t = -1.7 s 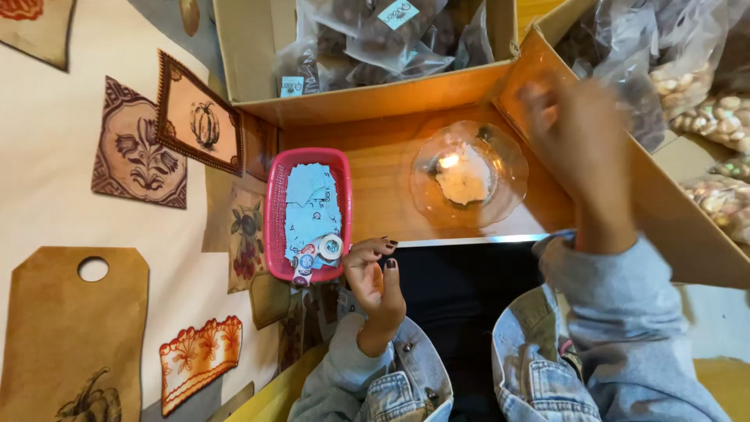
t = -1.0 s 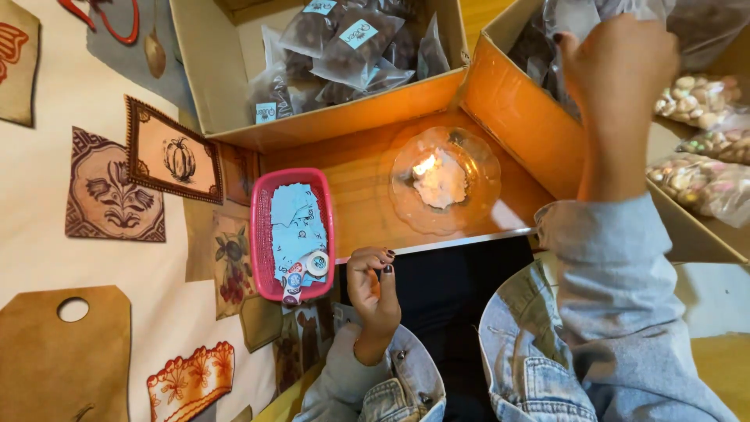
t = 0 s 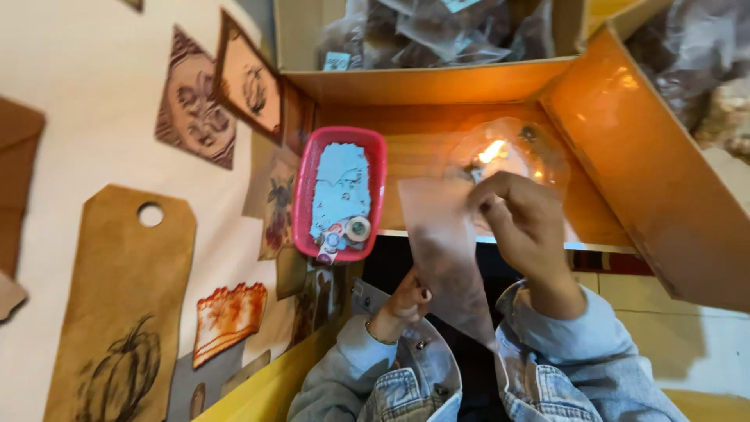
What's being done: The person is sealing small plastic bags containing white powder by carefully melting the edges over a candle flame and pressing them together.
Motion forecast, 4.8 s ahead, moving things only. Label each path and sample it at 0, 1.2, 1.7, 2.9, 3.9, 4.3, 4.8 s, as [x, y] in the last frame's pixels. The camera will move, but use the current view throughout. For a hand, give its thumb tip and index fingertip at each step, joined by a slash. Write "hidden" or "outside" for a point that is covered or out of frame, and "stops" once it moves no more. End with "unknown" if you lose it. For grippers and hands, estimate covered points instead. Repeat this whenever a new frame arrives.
translucent plastic bag of dark brown pieces: [445, 258] [417, 254] [465, 281] [473, 274] [461, 270] [461, 267] [450, 263]
light blue Queen paper label: hidden hidden [502, 225] [484, 262] [467, 270] [463, 274] [453, 265]
left hand: [427, 296]/[444, 265] [386, 283]/[400, 268] [421, 311]/[445, 269] [458, 301]/[461, 270] [460, 284]/[446, 251] [455, 279]/[445, 250] [445, 270]/[433, 249]
right hand: [478, 196]/[465, 200] [410, 175]/[398, 168] [592, 307]/[526, 230] [503, 249]/[498, 246] [481, 263]/[488, 251] [478, 265]/[485, 256] [480, 247]/[471, 242]

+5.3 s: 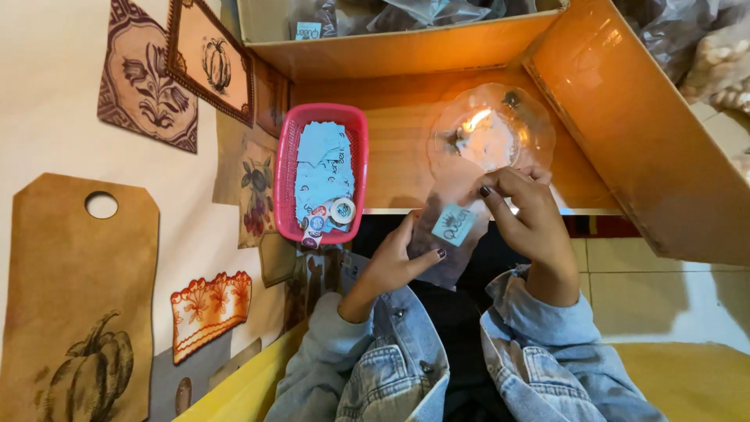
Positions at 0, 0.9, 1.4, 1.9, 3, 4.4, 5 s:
translucent plastic bag of dark brown pieces: [451, 229] [442, 242] [453, 215] [471, 195] [465, 178] [491, 188] [482, 183]
light blue Queen paper label: [454, 224] [439, 259] [440, 247] hidden [462, 206] [507, 213] [499, 208]
left hand: [448, 256]/[435, 217] [431, 241]/[434, 221] [443, 244]/[431, 202] [448, 194]/[441, 175] [432, 145]/[429, 146] [451, 172]/[451, 172] [437, 158]/[435, 159]
right hand: [479, 190]/[470, 194] [477, 224]/[477, 230] [556, 184]/[545, 167] [499, 180]/[497, 186] [497, 141]/[499, 143] [520, 144]/[517, 146] [503, 130]/[499, 135]

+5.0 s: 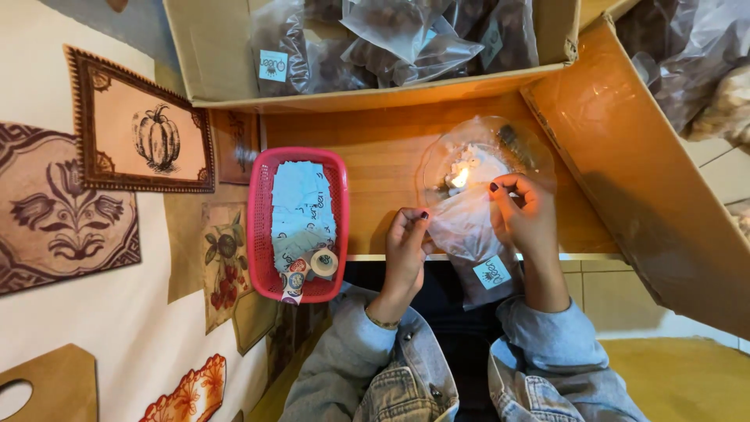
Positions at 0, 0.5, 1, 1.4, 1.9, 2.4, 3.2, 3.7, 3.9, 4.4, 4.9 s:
translucent plastic bag of dark brown pieces: [475, 244] [474, 239] [467, 238] [460, 238] [462, 234] [469, 235] [447, 238] [456, 247] [454, 250] stops
light blue Queen paper label: [492, 273] [493, 266] [483, 268] [476, 269] [474, 263] [480, 260] [463, 273] [463, 280] [460, 280] stops
left hand: [425, 215]/[424, 215] [423, 208]/[423, 208] [413, 212]/[415, 210] [403, 218]/[405, 218] [409, 200]/[411, 201] [417, 192]/[419, 192] [395, 221]/[396, 221] [426, 225]/[424, 222] [424, 226]/[422, 224] stops
right hand: [498, 184]/[493, 190] [498, 178]/[506, 166] [485, 179]/[503, 163] [472, 183]/[490, 169] [485, 176]/[504, 165] [494, 171]/[513, 159] [474, 188]/[494, 184] [484, 206]/[497, 194] [485, 206]/[488, 203] [481, 208]/[485, 208] [492, 207]/[495, 211]

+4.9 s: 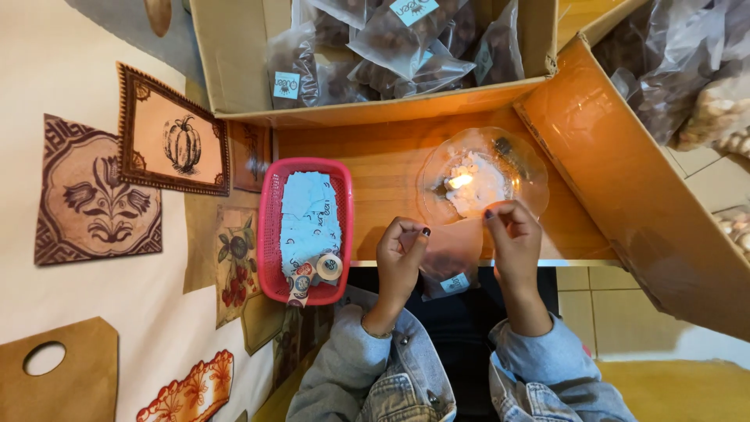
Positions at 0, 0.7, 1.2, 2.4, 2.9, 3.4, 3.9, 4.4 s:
translucent plastic bag of dark brown pieces: [451, 256] [450, 250] [471, 261] [467, 252] [468, 259] [466, 247] [459, 263] [456, 267]
light blue Queen paper label: [455, 284] [456, 282] [478, 285] [475, 270] [477, 285] [472, 266] [465, 288] hidden
left hand: [426, 233]/[424, 229] [422, 218]/[419, 218] [431, 214]/[430, 213] [423, 207]/[422, 207] [431, 218]/[427, 221] [423, 202]/[423, 203] [411, 221]/[409, 223] [432, 258]/[429, 254]
right hand: [488, 210]/[490, 214] [477, 213]/[476, 235] [483, 205]/[480, 216] [481, 195]/[478, 195] [484, 207]/[480, 206] [481, 190]/[479, 192] [468, 208]/[465, 214] [475, 241]/[469, 246]

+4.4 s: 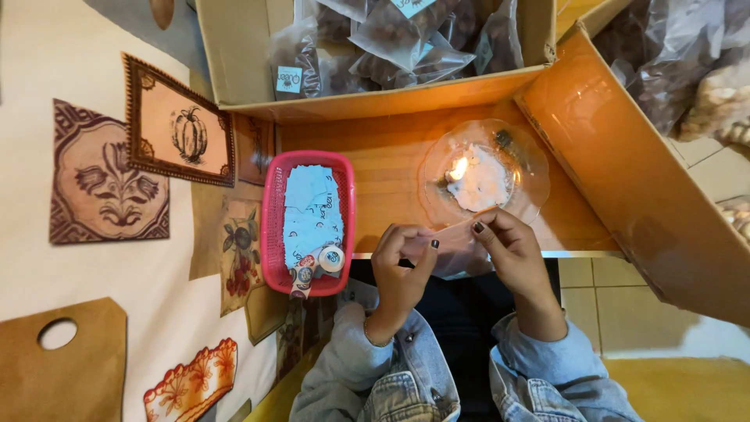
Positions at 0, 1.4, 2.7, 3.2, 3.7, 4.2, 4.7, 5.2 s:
translucent plastic bag of dark brown pieces: [457, 249] [446, 290] [453, 282] [469, 285] [470, 269] [465, 234] [460, 233] [447, 226]
light blue Queen paper label: hidden hidden hidden hidden hidden [470, 264] [465, 261] [448, 253]
left hand: [433, 238]/[430, 234] [436, 285]/[440, 290] [439, 284]/[439, 288] [454, 284]/[457, 287] [459, 269]/[462, 268] [436, 211]/[425, 188] [419, 203]/[419, 202] [409, 181]/[409, 179]
right hand: [476, 224]/[470, 228] [462, 272]/[464, 271] [521, 239]/[531, 234] [495, 254]/[498, 242] [524, 260]/[490, 227] [509, 195]/[503, 199] [490, 191]/[490, 195] [482, 177]/[482, 186]

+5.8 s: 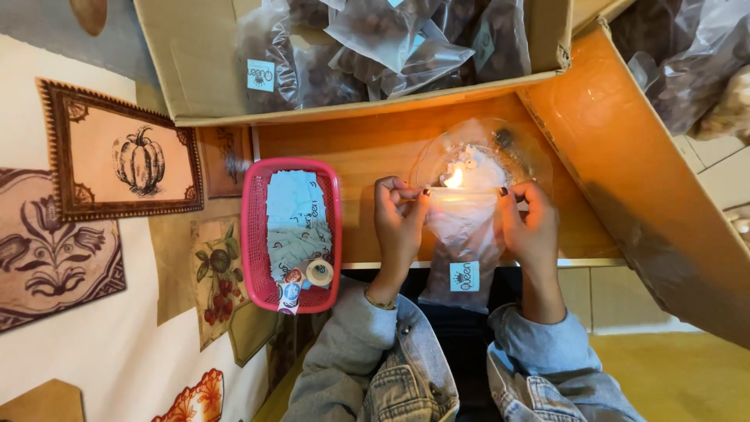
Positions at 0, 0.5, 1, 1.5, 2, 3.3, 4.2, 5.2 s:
translucent plastic bag of dark brown pieces: [462, 249] [459, 247] [448, 245] [455, 245] [457, 247] [450, 249] [446, 248] [443, 243]
light blue Queen paper label: [464, 277] [463, 275] [450, 276] [459, 273] [459, 278] [445, 276] [433, 274] [430, 268]
left hand: [423, 195]/[404, 190] [417, 193]/[399, 194] [401, 199]/[380, 204] [414, 193]/[395, 197] [417, 198]/[398, 205] [416, 192]/[397, 190] [424, 189]/[400, 181] [423, 183]/[400, 178]
right hand: [510, 192]/[508, 199] [499, 190]/[496, 201] [484, 190]/[484, 200] [501, 189]/[499, 196] [496, 197]/[494, 204] [500, 202]/[501, 210] [502, 215]/[504, 222] [500, 207]/[503, 214]

